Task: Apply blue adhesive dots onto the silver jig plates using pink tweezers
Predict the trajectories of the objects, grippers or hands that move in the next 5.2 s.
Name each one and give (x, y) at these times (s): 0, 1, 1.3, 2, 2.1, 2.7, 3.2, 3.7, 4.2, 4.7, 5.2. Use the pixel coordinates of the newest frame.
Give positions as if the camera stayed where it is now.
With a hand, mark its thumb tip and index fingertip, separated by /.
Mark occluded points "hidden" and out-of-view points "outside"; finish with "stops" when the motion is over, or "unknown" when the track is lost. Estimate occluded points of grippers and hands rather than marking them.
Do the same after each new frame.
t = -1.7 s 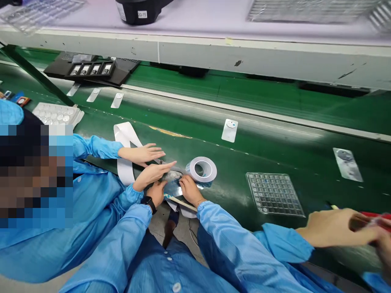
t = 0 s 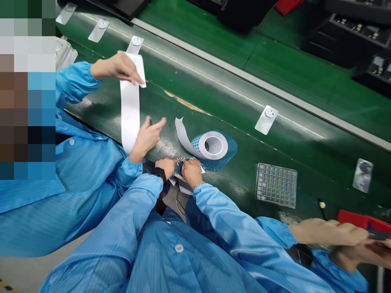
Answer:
clear blue film strip trailing from a white dot roll: (182, 165) (193, 165) (193, 165) (195, 165) stops
right hand: (184, 164)/(181, 162) (185, 164)/(183, 164) (186, 165)/(184, 164) (186, 167)/(184, 167) (186, 167)/(184, 167) (186, 171)/(184, 170) (187, 172)/(184, 170) (187, 174)/(184, 173) (187, 176)/(183, 174) (188, 178)/(184, 178) (188, 180)/(183, 179)

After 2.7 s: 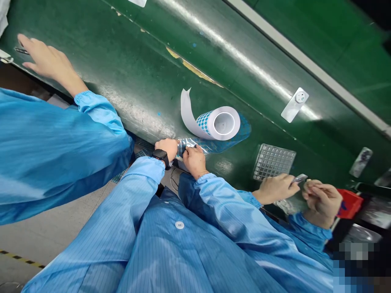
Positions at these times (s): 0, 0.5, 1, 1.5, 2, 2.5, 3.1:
right hand: (186, 151)/(183, 150) (186, 152)/(183, 151) (186, 155)/(183, 153) (186, 156)/(181, 155) (187, 159)/(182, 159) (187, 161)/(182, 160) (190, 154)/(186, 153)

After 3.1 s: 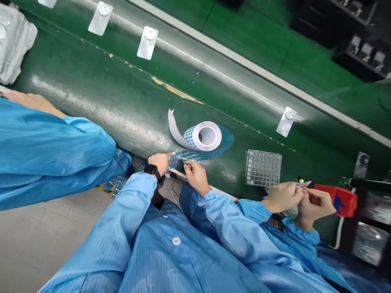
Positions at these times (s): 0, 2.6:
left hand: (169, 164)/(170, 156) outside/(89, 231)
right hand: (184, 166)/(181, 165) outside/(56, 273)

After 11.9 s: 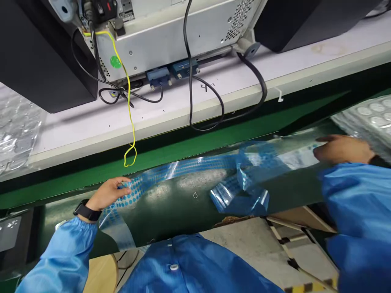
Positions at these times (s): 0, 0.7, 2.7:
long film strip of blue adhesive dots: (183, 168) (157, 203) (168, 194)
left hand: (133, 190)/(132, 184) (141, 218)/(146, 195) (126, 206)/(135, 198)

